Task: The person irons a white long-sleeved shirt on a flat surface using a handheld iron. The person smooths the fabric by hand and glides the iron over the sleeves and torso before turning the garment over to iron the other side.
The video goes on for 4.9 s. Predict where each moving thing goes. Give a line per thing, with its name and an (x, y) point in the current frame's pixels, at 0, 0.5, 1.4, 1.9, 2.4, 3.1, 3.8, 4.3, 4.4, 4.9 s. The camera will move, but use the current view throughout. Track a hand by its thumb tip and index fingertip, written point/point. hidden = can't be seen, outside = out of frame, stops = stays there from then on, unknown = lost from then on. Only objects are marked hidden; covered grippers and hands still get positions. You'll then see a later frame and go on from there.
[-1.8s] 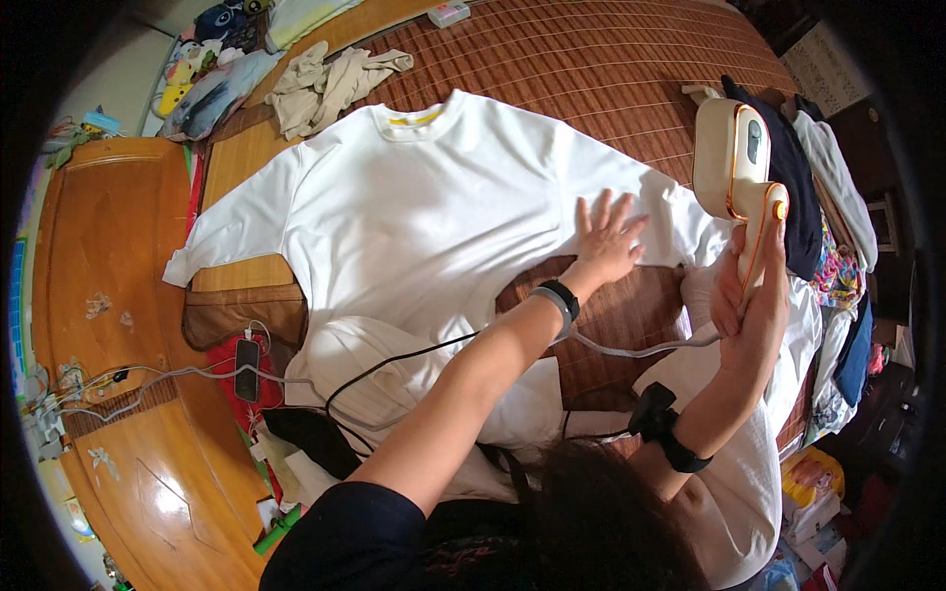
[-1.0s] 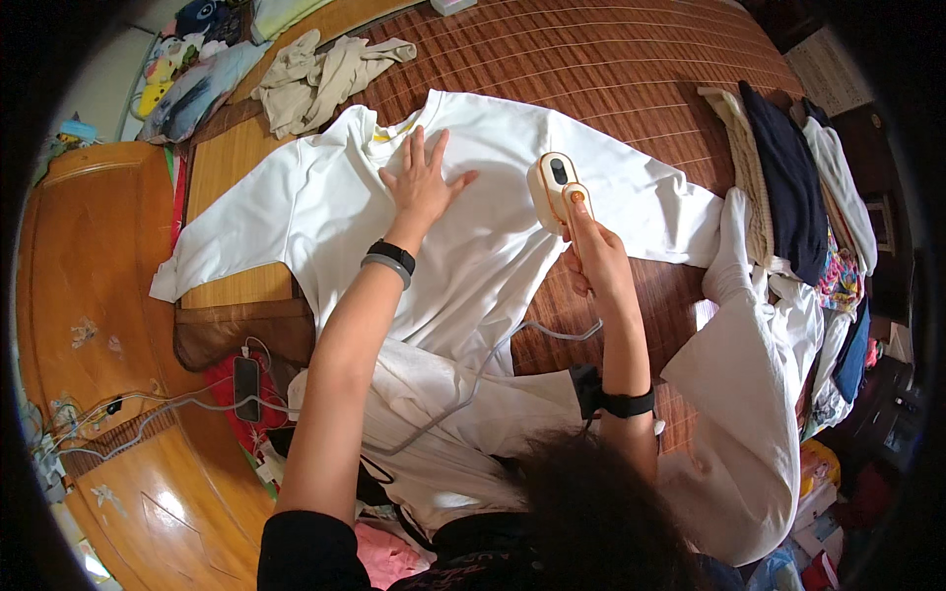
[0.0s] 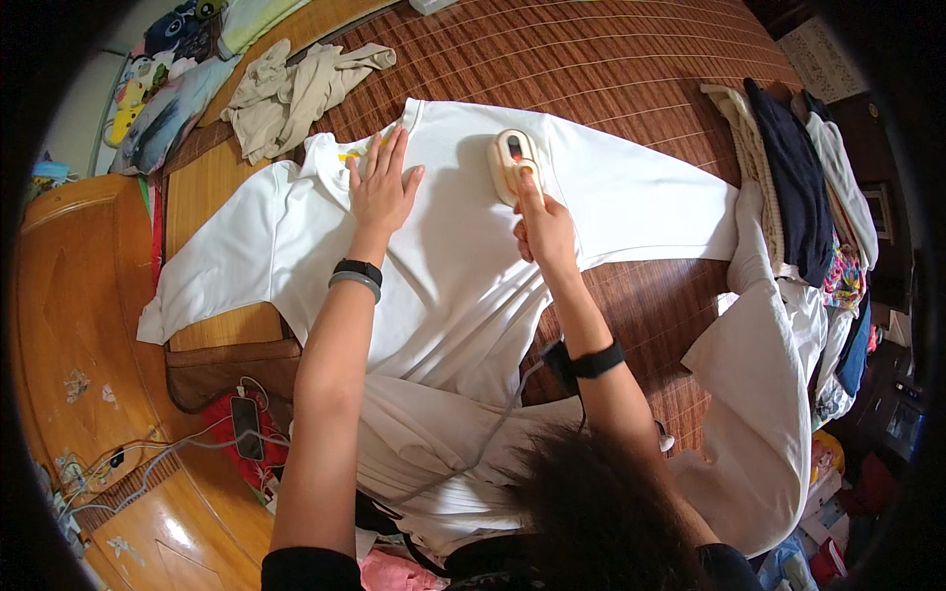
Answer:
cream handheld iron: (516, 164) (527, 153) (539, 195) (527, 197) (444, 182) (443, 198) (430, 183) (458, 203) (449, 238) (565, 203)
right hand: (524, 166)/(516, 209) (538, 152)/(527, 190) (558, 207)/(552, 248) (547, 206)/(542, 246) (457, 186)/(470, 227) (456, 207)/(472, 247) (441, 187)/(451, 229) (471, 212)/(481, 254) (462, 248)/(477, 288) (575, 215)/(561, 249)

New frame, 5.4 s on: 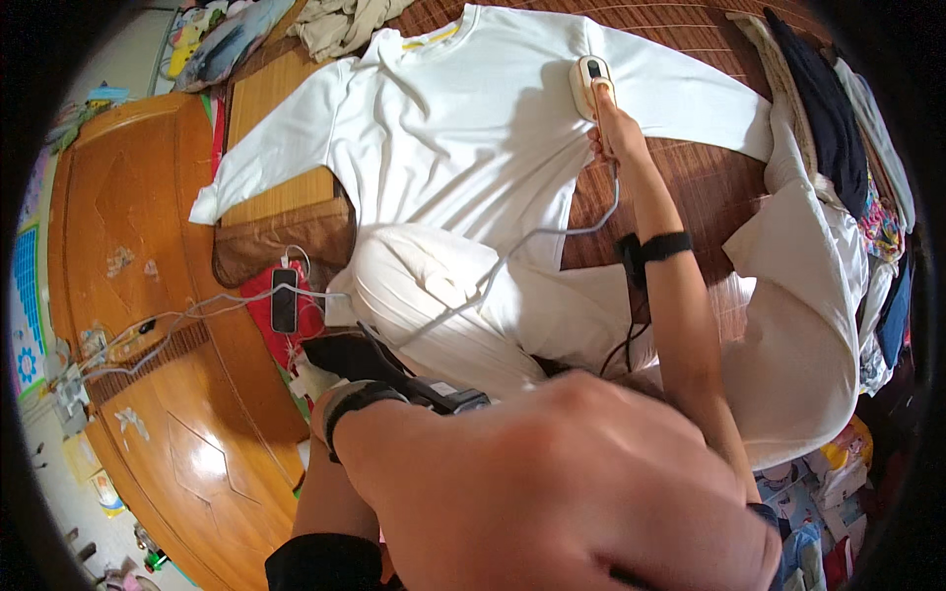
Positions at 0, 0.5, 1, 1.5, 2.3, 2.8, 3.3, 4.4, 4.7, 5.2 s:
left hand: outside outside outside outside (704, 585)/(715, 576) outside outside outside (441, 329)/(464, 349) (583, 238)/(575, 214)
right hand: (588, 85)/(580, 117) (586, 85)/(580, 108) (584, 84)/(579, 108) (584, 84)/(580, 104) (590, 90)/(589, 116) (593, 85)/(589, 115) (594, 85)/(590, 116) (593, 86)/(586, 114) (572, 86)/(572, 109) (607, 81)/(589, 98)

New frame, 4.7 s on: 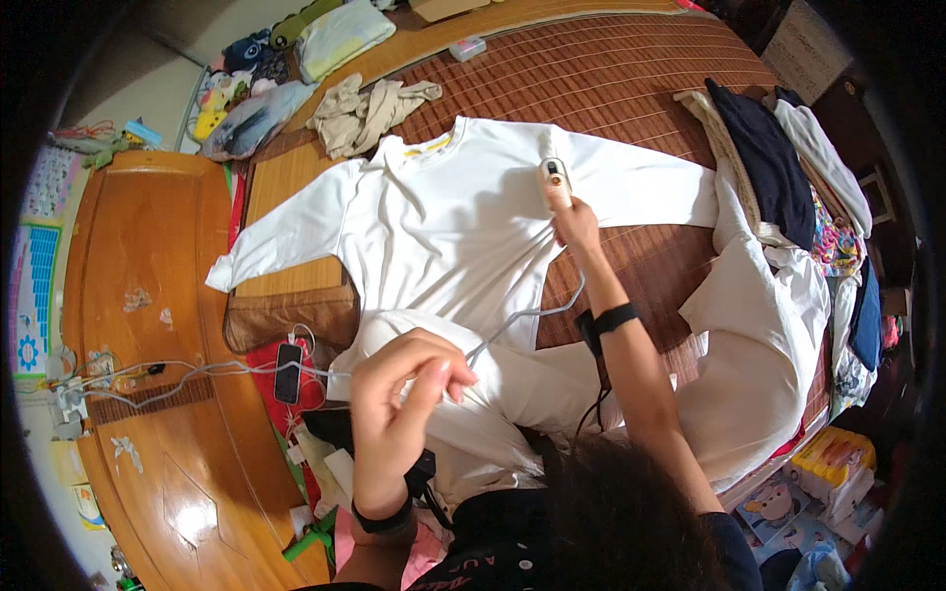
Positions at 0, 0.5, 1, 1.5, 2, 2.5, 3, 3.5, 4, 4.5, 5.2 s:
cream handheld iron: (554, 180) (568, 169) (591, 188) (577, 150) (569, 149) (453, 201) (527, 173) (471, 198) (462, 191) (564, 160) (626, 180)
left hand: (443, 354)/(458, 375) (555, 311)/(549, 293) (568, 270)/(539, 221) (577, 277)/(538, 223) (542, 256)/(519, 214) (461, 259)/(418, 202) (463, 262)/(418, 203) (465, 264)/(419, 203) (461, 267)/(418, 206) stops
right hand: (549, 185)/(550, 205) (576, 179)/(563, 194) (609, 191)/(600, 211) (584, 144)/(579, 171) (578, 146)/(571, 173) (459, 206)/(470, 227) (538, 173)/(536, 199) (478, 202)/(486, 227) (468, 189)/(476, 221) (571, 172)/(560, 195) (621, 181)/(610, 201)

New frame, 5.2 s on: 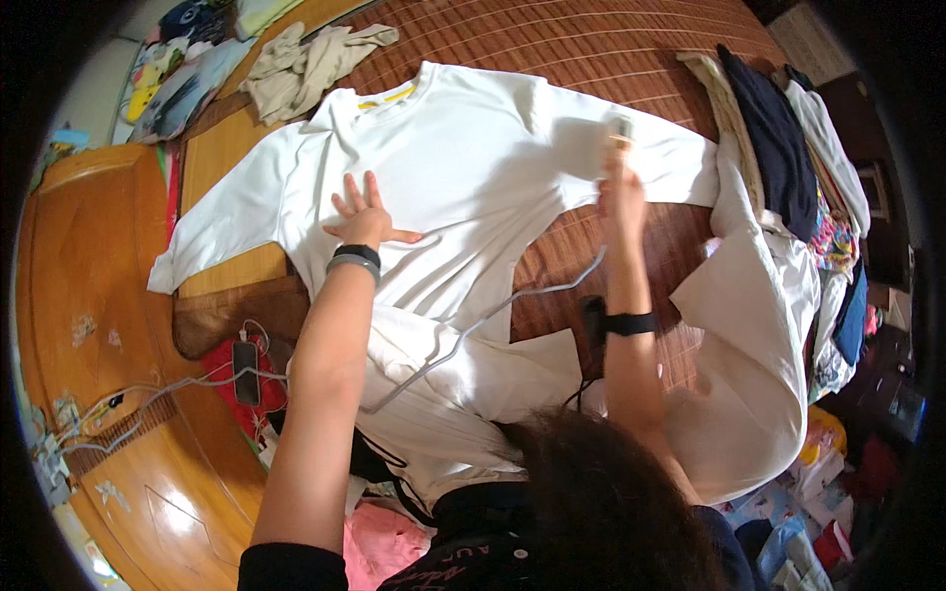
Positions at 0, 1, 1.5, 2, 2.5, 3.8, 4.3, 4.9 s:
cream handheld iron: (616, 148) (444, 157) (446, 157) (441, 153) (431, 162) (201, 392) (320, 258) (453, 174)
white long-sleeved shirt: (421, 192) (421, 192) (421, 192) (421, 192) (421, 192) (632, 71) (806, 205) (783, 216)
right hand: (612, 149)/(595, 169) (448, 167)/(460, 190) (449, 168)/(460, 194) (447, 165)/(457, 185) (449, 199)/(450, 183) (765, 50)/(752, 44) unknown

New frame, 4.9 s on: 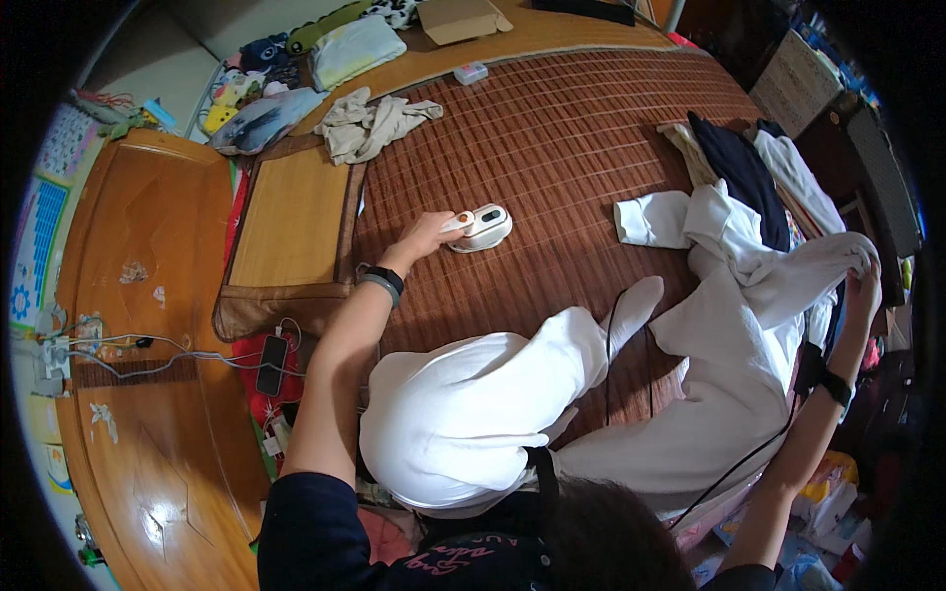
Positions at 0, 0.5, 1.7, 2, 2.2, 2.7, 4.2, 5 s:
cream handheld iron: (480, 226) (466, 226) (444, 243) (462, 233) (464, 228) (469, 226) (360, 276) (360, 276)
white long-sleeved shirt: (761, 259) (762, 250) (736, 231) (748, 243) (749, 240) (750, 232) (724, 182) outside
left hand: (468, 230)/(453, 231) (450, 230)/(437, 225) (415, 231)/(421, 213) (436, 221)/(440, 205) (440, 216)/(444, 202) (447, 218)/(451, 202) (513, 246)/(527, 179) unknown
right hand: (869, 263)/(864, 249) (858, 233)/(854, 221) (799, 169)/(794, 163) (812, 184)/(810, 176) (807, 183)/(805, 174) (799, 176)/(793, 165) unknown

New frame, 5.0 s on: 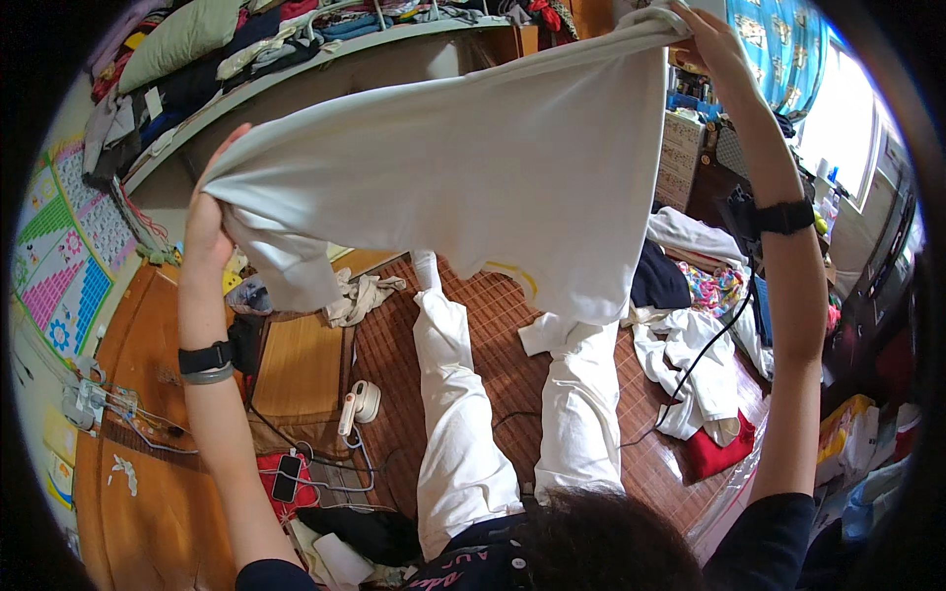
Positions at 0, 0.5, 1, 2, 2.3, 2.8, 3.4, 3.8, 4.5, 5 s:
white long-sleeved shirt: (480, 177) (470, 261) (479, 133) (505, 336) (503, 337) (501, 330) (480, 317) (406, 308) (407, 216) (425, 164)
left hand: (227, 145)/(247, 123) (252, 178)/(275, 175) (250, 101)/(257, 86) (445, 343)/(446, 338) (428, 341)/(427, 335) (374, 330)/(371, 320) (430, 282)/(431, 266) (336, 235)/(319, 239) (203, 7)/(204, 4) (173, 69)/(185, 49)
right hand: outside/(671, 12) (659, 115)/(665, 147) (619, 62)/(610, 75) (559, 381)/(550, 375) (642, 344)/(647, 341) (638, 385)/(631, 383) (577, 347)/(568, 339) (506, 367)/(445, 324) (594, 60)/(577, 5) outside

